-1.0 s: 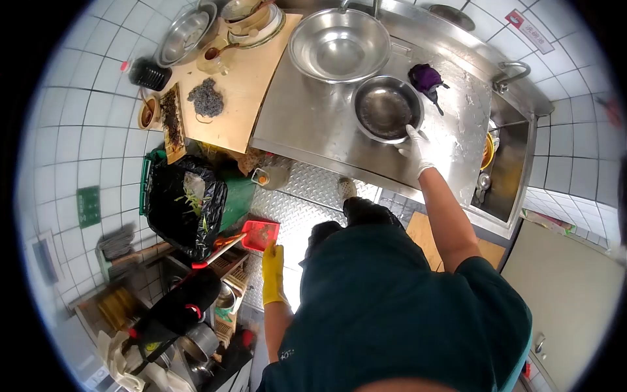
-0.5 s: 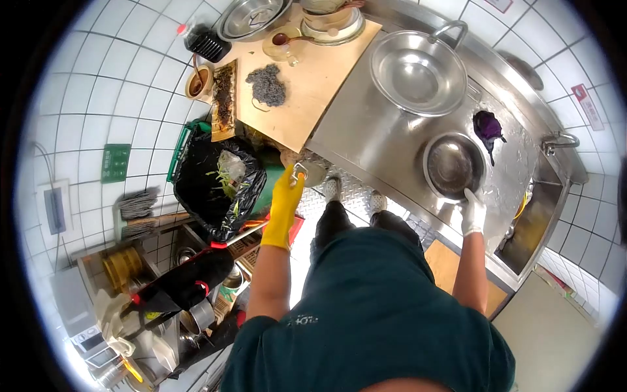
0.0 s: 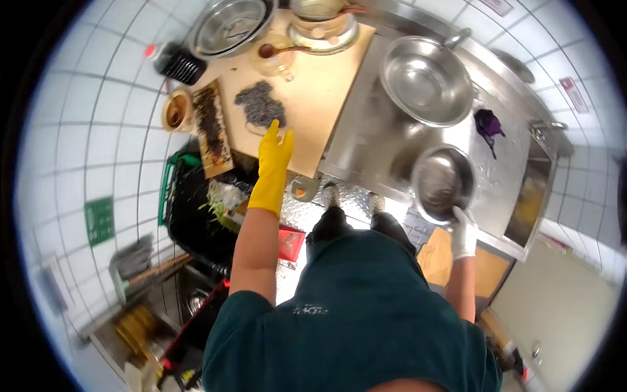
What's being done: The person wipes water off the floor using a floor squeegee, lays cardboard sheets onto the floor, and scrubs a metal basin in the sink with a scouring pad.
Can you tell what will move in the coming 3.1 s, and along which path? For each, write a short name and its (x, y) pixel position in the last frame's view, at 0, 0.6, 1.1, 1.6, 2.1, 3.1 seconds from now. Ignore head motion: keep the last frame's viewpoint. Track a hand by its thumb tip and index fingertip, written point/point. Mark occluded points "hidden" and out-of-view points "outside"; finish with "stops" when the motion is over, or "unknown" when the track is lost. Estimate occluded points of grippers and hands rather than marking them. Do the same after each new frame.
small dark steel bowl: (443, 184) (433, 174) (483, 181) (481, 173) stops
gray steel wool scouring pad: (260, 104) (264, 99) (324, 73) (423, 77) (416, 73) (417, 80)
left hand: (290, 136)/(275, 124) (272, 109)/(250, 91) (332, 86)/(317, 57) (434, 98)/(435, 70) (433, 106)/(439, 78) (414, 64)/(410, 64)
right hand: (458, 208)/(455, 203) (444, 199)/(442, 198) (486, 205)/(485, 204) (501, 209)/(504, 207) (506, 236)/(505, 235) (507, 241)/(506, 239)

